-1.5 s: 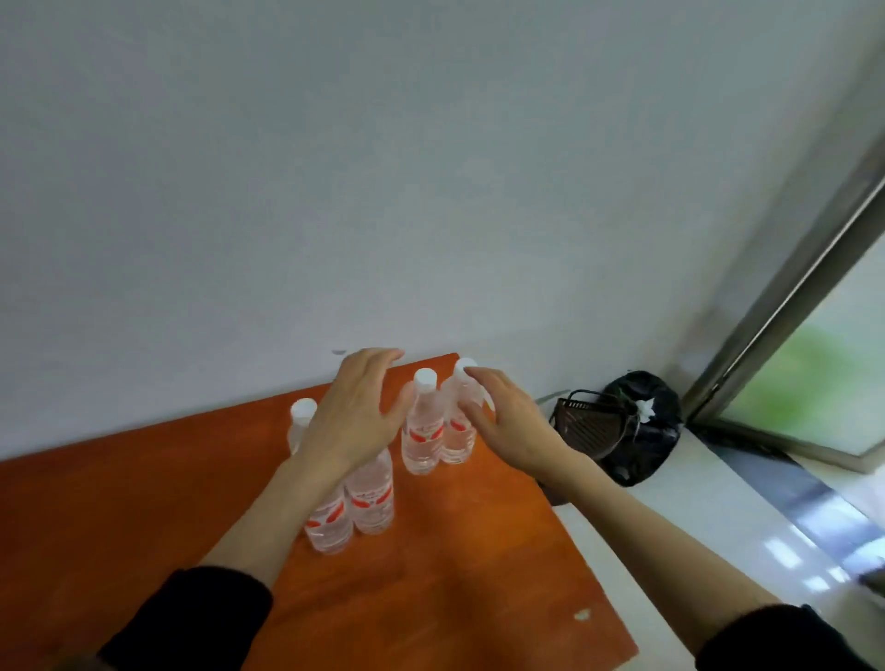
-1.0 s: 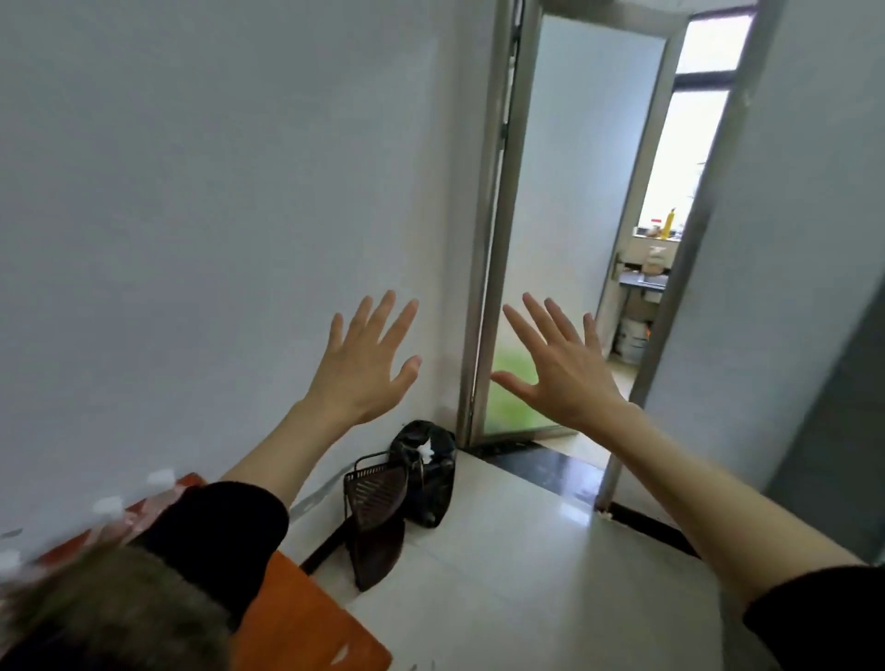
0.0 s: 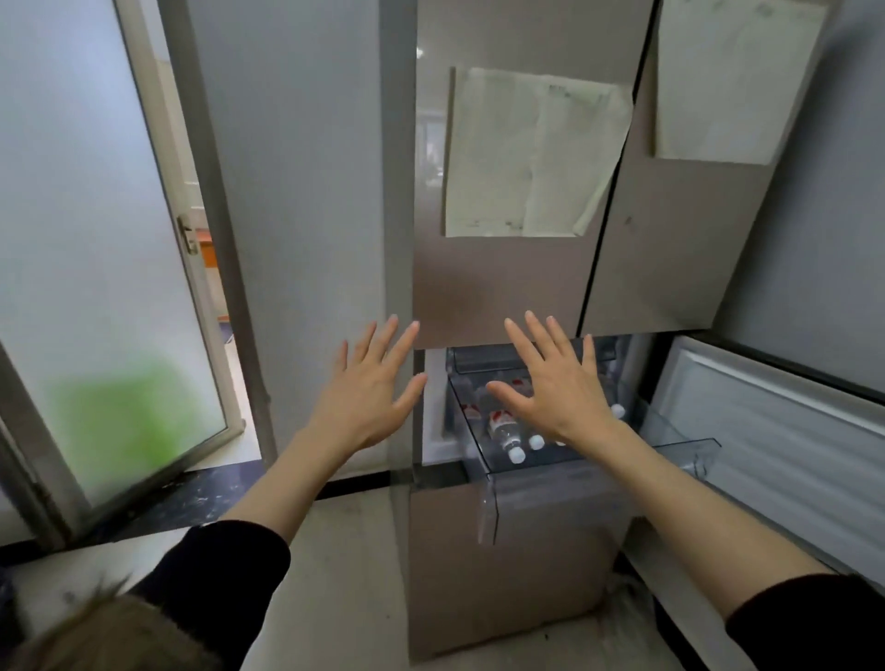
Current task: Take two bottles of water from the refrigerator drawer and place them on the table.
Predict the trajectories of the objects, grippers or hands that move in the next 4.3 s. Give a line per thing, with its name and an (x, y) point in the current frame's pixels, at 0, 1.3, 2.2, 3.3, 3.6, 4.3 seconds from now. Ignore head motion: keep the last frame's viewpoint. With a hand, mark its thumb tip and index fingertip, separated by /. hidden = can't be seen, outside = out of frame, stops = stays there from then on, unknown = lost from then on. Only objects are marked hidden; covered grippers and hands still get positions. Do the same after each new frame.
clear water bottle with red label: hidden (530, 391) (551, 389) (574, 408) (577, 397) (497, 412)
clear water bottle with red label: hidden (551, 395) (594, 408) (596, 419) (597, 411) (534, 384)
left hand: (428, 372)/(414, 317) (545, 412)/(538, 418) (538, 366)/(522, 371) (572, 388)/(561, 385) (568, 375)/(554, 376) (438, 372)/(426, 384)
right hand: (489, 379)/(510, 314) (555, 410)/(555, 418) (587, 377)/(604, 375) (594, 403)/(586, 388) (592, 390)/(585, 380) (511, 345)/(505, 336)

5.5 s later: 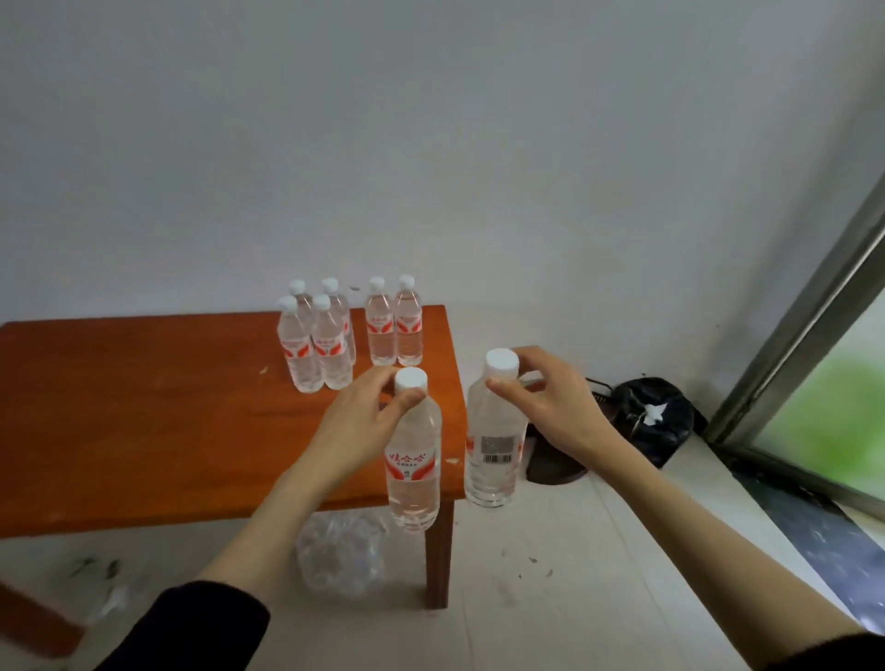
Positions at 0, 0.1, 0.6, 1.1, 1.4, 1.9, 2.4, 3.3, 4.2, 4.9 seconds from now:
clear water bottle with red label: (412, 452) (397, 410) (361, 332) (367, 309) (367, 305) (371, 311) (371, 311) hidden hidden hidden
clear water bottle with red label: (494, 433) (472, 397) (412, 338) (400, 320) (399, 319) (403, 319) (403, 319) hidden hidden hidden
left hand: (424, 383)/(418, 372) (410, 362)/(404, 353) (378, 313)/(376, 310) (379, 304)/(377, 300) (379, 300)/(378, 298) (381, 282)/(380, 277) (547, 280)/(561, 231) unknown
right hand: (486, 372)/(491, 353) (469, 347)/(474, 329) (412, 315)/(419, 306) (402, 308)/(408, 301) (399, 307)/(406, 300) (402, 297)/(418, 282) (580, 309)/(629, 260) unknown

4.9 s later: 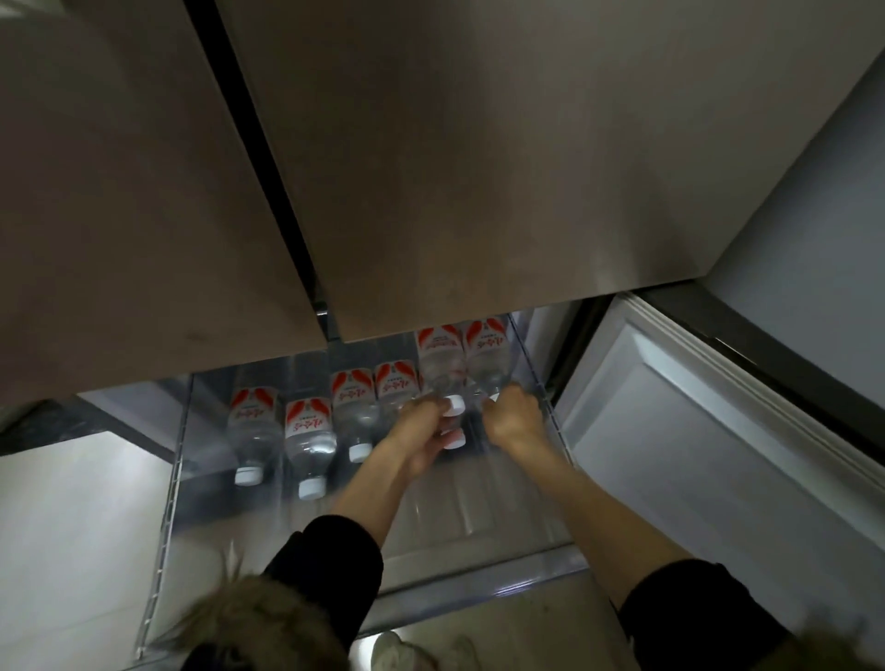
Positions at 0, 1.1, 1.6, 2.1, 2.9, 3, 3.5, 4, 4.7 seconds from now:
clear water bottle with red label: (442, 360) (330, 517) (290, 530) (297, 525) (141, 600) outside hidden hidden hidden
clear water bottle with red label: (487, 353) (459, 438) (375, 502) (372, 494) (305, 515) (220, 551) hidden hidden hidden
left hand: (451, 408)/(460, 399) (331, 443)/(292, 446) (318, 468)/(278, 456) (306, 476)/(309, 440) (90, 488)/(111, 455) outside unknown
right hand: (494, 401)/(498, 404) (438, 384)/(485, 364) (370, 464)/(394, 439) (361, 456)/(370, 418) (269, 425)/(274, 399) (168, 441)/(176, 412) unknown

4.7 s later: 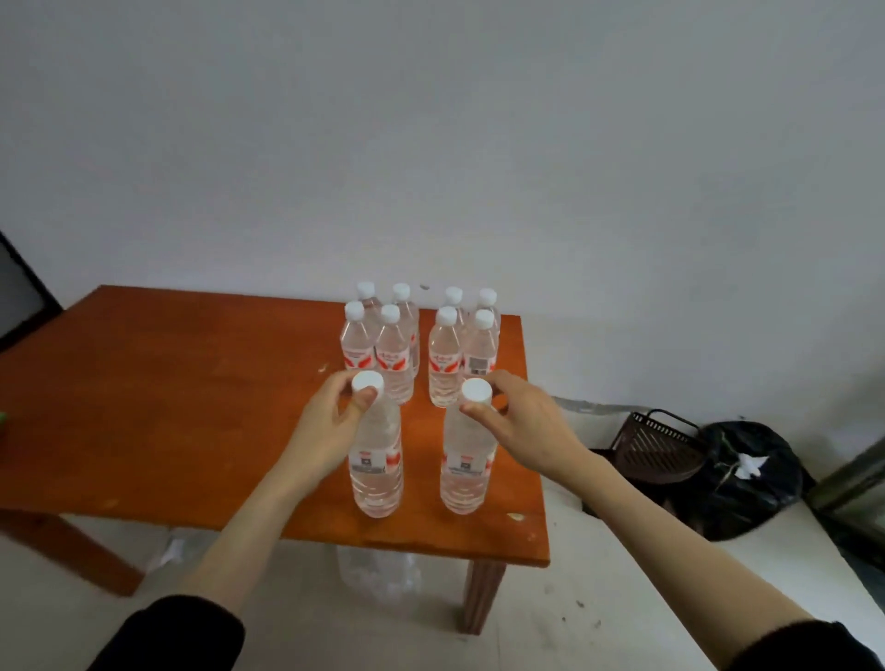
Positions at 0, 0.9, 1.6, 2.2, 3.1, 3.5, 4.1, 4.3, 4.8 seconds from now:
clear water bottle with red label: (375, 448) (345, 372) (346, 384) stops
clear water bottle with red label: (469, 450) (381, 376) (383, 383) stops
left hand: (376, 381)/(373, 364) (346, 334)/(349, 326) (441, 298)/(448, 265) unknown
right hand: (458, 398)/(467, 379) (374, 340)/(387, 333) (466, 316)/(496, 287) unknown

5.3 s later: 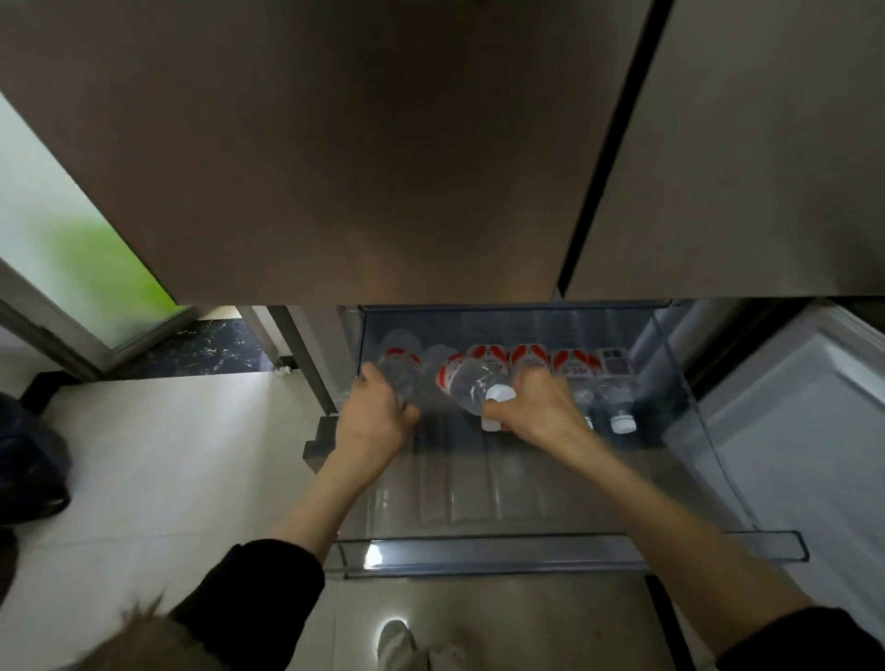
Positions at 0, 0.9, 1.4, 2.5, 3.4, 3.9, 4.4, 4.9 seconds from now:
clear water bottle with red label: (398, 365) (387, 411) (382, 420) hidden hidden hidden hidden hidden
clear water bottle with red label: (470, 379) (444, 412) (460, 424) hidden hidden hidden hidden hidden
left hand: (410, 405)/(376, 378) (397, 369)/(383, 345) (376, 364)/(368, 344) unknown
right hand: (485, 409)/(507, 409) (434, 383)/(440, 350) (455, 370)/(458, 354) unknown

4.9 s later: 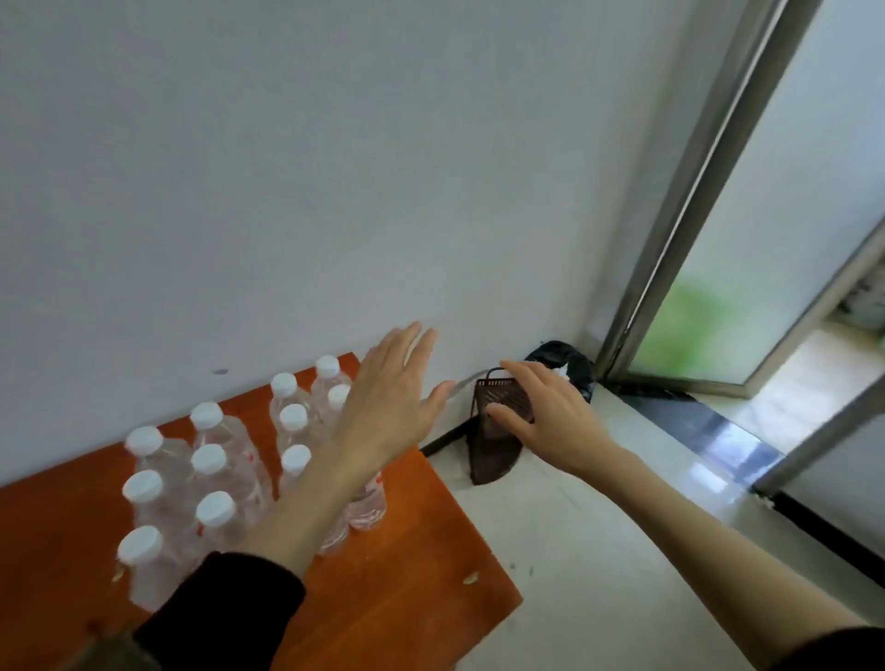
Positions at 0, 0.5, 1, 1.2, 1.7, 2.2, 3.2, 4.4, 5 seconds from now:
left hand: (451, 373)/(432, 316) outside unknown
right hand: (485, 400)/(497, 351) outside unknown

